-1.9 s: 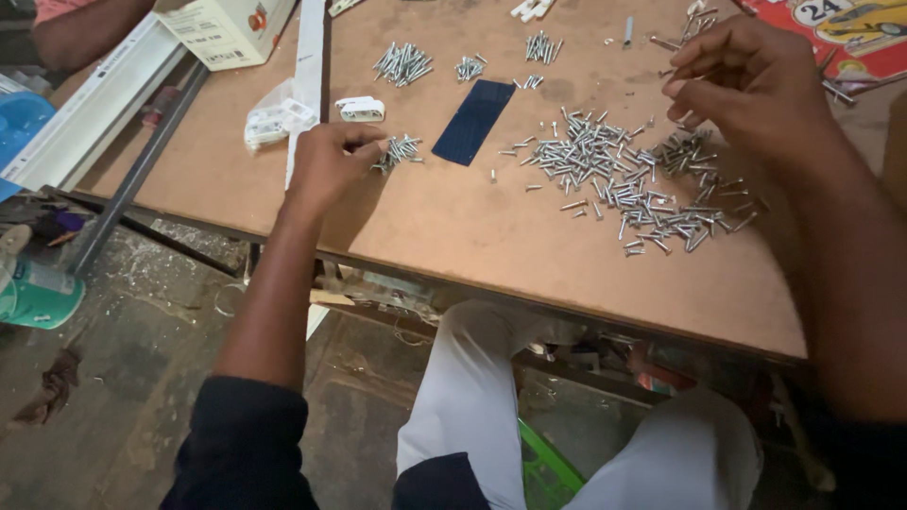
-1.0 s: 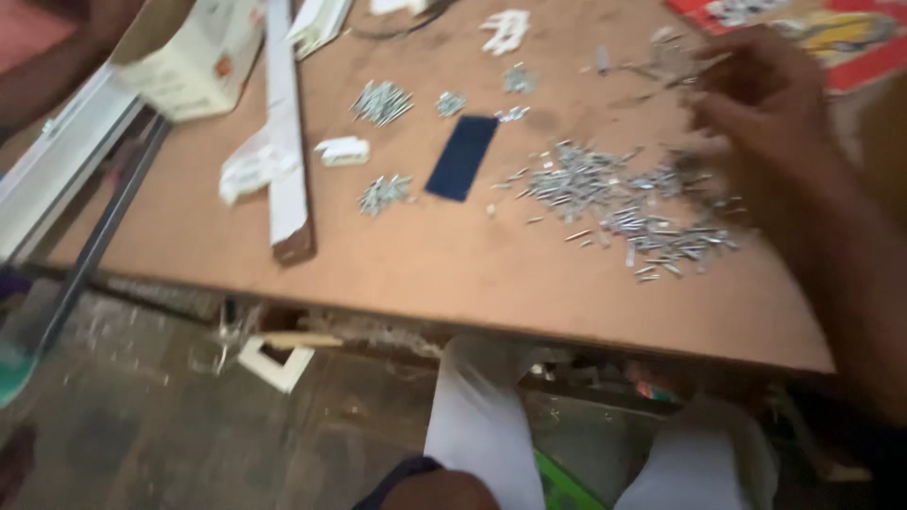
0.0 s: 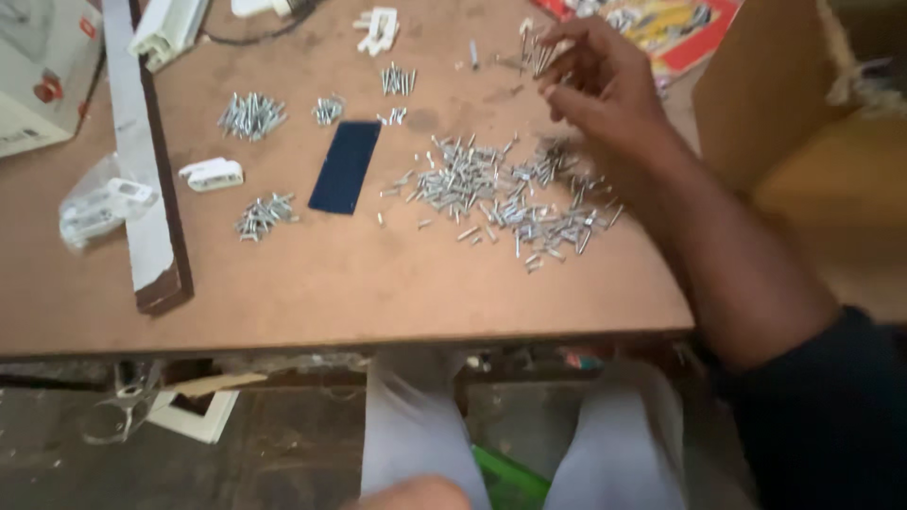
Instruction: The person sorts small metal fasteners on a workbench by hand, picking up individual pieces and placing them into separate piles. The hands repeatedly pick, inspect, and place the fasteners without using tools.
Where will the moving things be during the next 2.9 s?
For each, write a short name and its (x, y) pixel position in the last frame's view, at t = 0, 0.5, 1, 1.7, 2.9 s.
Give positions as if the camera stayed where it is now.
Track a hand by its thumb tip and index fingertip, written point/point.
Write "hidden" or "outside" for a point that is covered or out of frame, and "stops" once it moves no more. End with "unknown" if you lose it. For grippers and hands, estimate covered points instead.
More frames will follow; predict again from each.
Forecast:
left hand: (437, 498)/(422, 501) (516, 442)/(530, 429) (449, 159)/(457, 144) (403, 141)/(411, 126) (445, 128)/(461, 124)
right hand: (552, 98)/(546, 46) (606, 14)/outside (581, 22)/(577, 21) (491, 130)/(482, 115) (519, 116)/(505, 100)

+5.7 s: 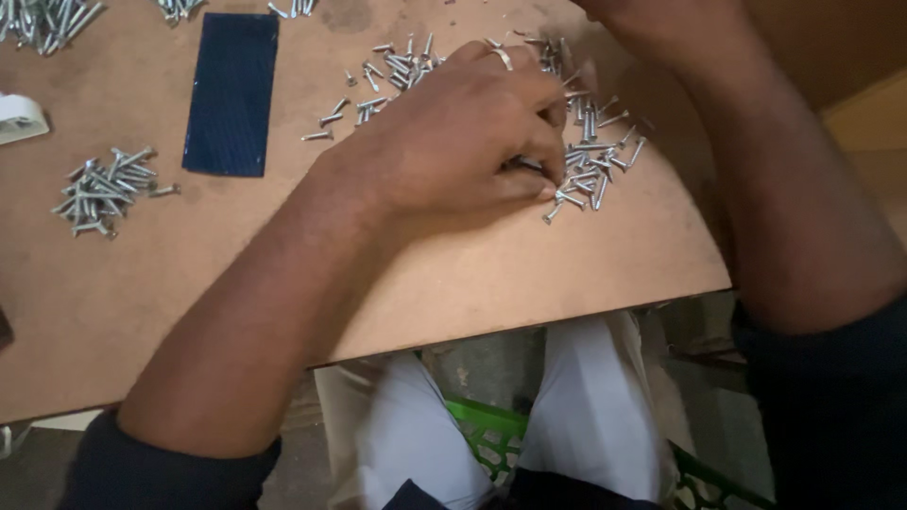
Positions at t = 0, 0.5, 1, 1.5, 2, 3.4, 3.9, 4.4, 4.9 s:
silver screw: (529, 163) (495, 86) (480, 26) outside outside (522, 16) (522, 19) (519, 2) hidden
left hand: (544, 200)/(548, 183) (534, 111)/(556, 83) (513, 47)/(536, 15) outside outside (527, 26)/outside (527, 35)/(530, 4) (515, 5)/outside (205, 85)/(194, 83)

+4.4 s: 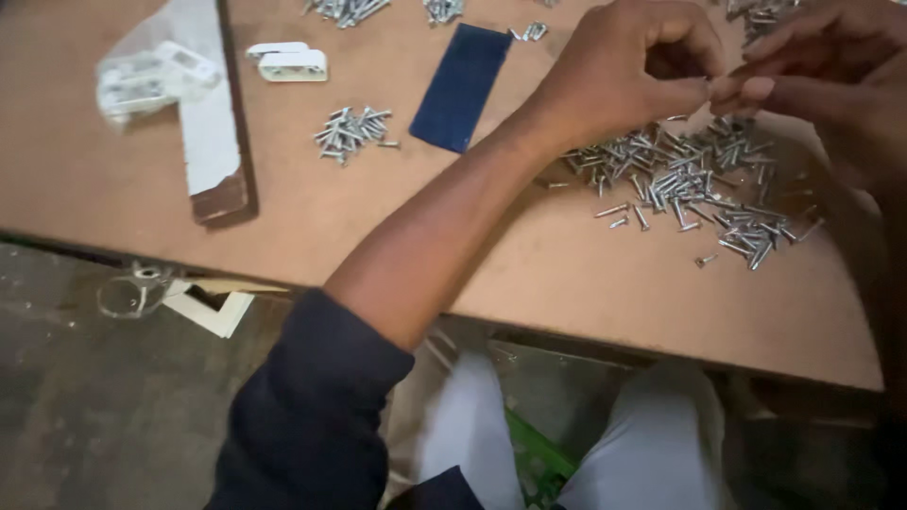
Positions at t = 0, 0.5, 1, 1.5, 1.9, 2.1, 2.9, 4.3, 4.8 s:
left hand: (704, 82)/(703, 70) (435, 87)/(426, 84) (438, 190)/(424, 175) (442, 183)/(443, 155) (598, 152)/(618, 133) (626, 150)/(645, 122) (577, 159)/(584, 142) (614, 45)/(643, 14) (638, 48)/(660, 20)
right hand: (754, 72)/(751, 53) (829, 138)/(840, 104) (820, 140)/(819, 126) (865, 147)/(876, 126) (851, 75)/(865, 57) (760, 105)/(775, 88) (627, 180)/(629, 155) (649, 163)/(649, 144) (664, 158)/(669, 140)

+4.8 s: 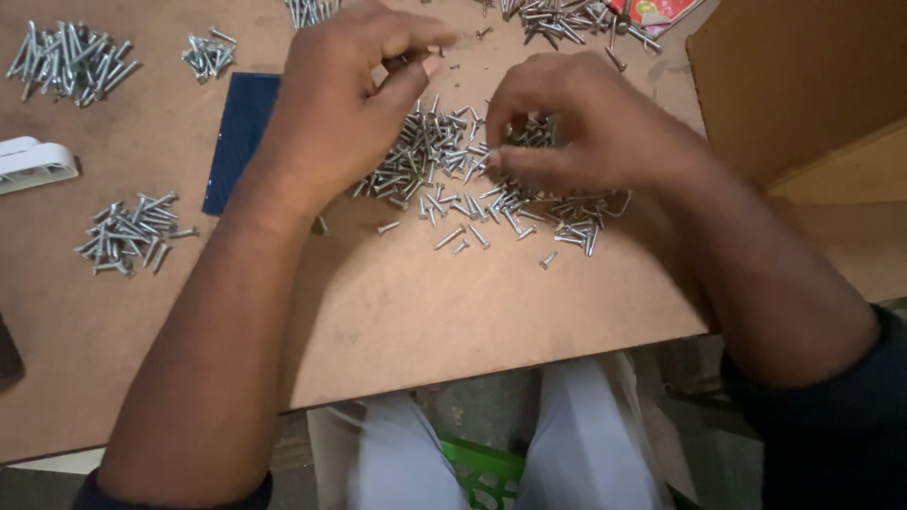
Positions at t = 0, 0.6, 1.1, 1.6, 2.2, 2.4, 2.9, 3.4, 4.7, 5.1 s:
silver screw: (437, 52) (478, 105) (490, 103) (468, 92) (460, 86) (458, 85) (464, 88) (471, 91) (474, 90) (471, 82)
silver screw: (486, 162) (494, 117) (499, 102) hidden hidden hidden hidden hidden hidden hidden
silver screw: hidden hidden hidden hidden hidden hidden hidden hidden (574, 154) (517, 79)
left hand: (436, 66)/(446, 34) (479, 122)/(484, 82) (493, 120)/(498, 91) (477, 110)/(474, 85) (460, 105)/(461, 76) (464, 102)/(458, 77) (469, 104)/(463, 81) (473, 109)/(470, 85) (477, 107)/(476, 82) (477, 100)/(476, 67)
right hand: (500, 165)/(499, 147) (511, 113)/(510, 98) (509, 110)/(524, 98) (555, 138)/(557, 117) (583, 131)/(577, 123) (589, 72)/(598, 57) (617, 182)/(579, 175) (593, 187)/(585, 167) (593, 165)/(572, 148) (528, 87)/(520, 88)

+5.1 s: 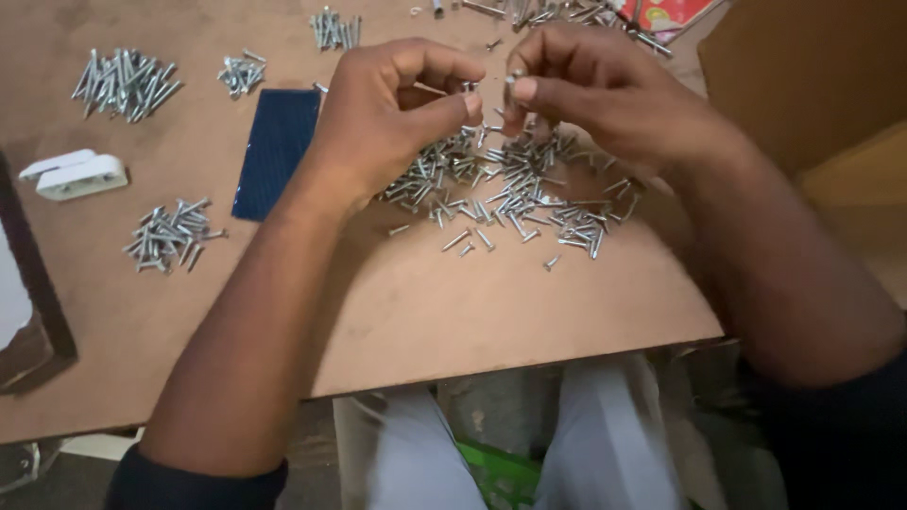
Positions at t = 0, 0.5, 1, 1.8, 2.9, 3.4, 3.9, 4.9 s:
silver screw: (468, 88) (477, 82) (478, 82) (491, 97) hidden hidden hidden hidden
silver screw: (510, 84) (493, 78) (495, 78) (502, 97) hidden hidden hidden hidden
left hand: (474, 105)/(473, 74) (481, 102)/(484, 67) (480, 97)/(485, 63) (492, 114)/(486, 88) (238, 258)/(222, 238) (212, 236)/(206, 215) (334, 163)/(328, 129) (299, 184)/(298, 167)
right hand: (520, 91)/(514, 92) (501, 87)/(492, 91) (500, 90)/(483, 82) (527, 100)/(519, 91) (595, 123)/(581, 102) (594, 94)/(583, 80) (561, 87)/(554, 75) (477, 111)/(474, 89)

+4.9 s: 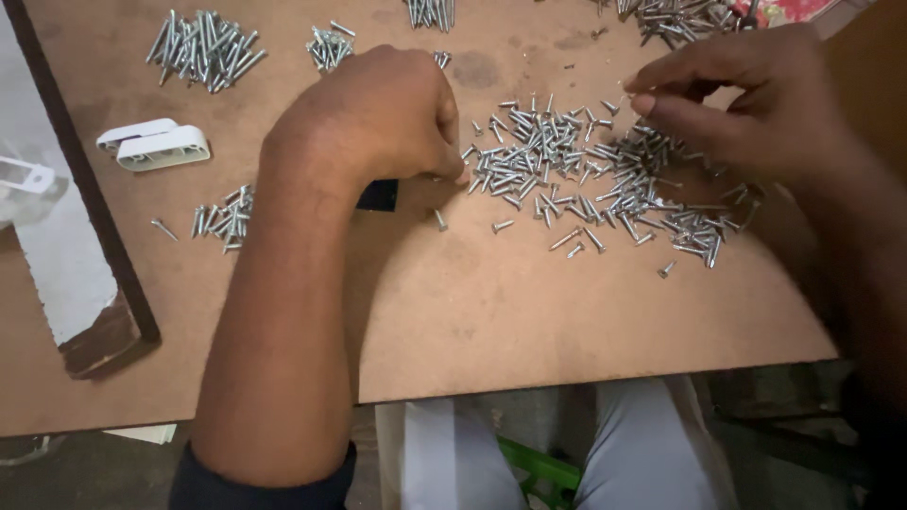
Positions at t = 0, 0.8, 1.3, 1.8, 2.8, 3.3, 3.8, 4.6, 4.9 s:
short silver screw: (466, 152) (492, 158) (497, 157) (497, 135) (458, 69) stops
left hand: (438, 175)/(434, 157) (474, 182)/(473, 155) (491, 174)/(492, 146) (475, 137)/(487, 116) (462, 168)/(467, 154) (418, 82)/(414, 62) (347, 2)/outside outside (458, 30)/(459, 7)
right hand: (648, 107)/(646, 83) (668, 117)/(664, 91) (676, 116)/(672, 94) (673, 118)/(668, 94) (680, 124)/(673, 100) (688, 121)/(681, 94) stops

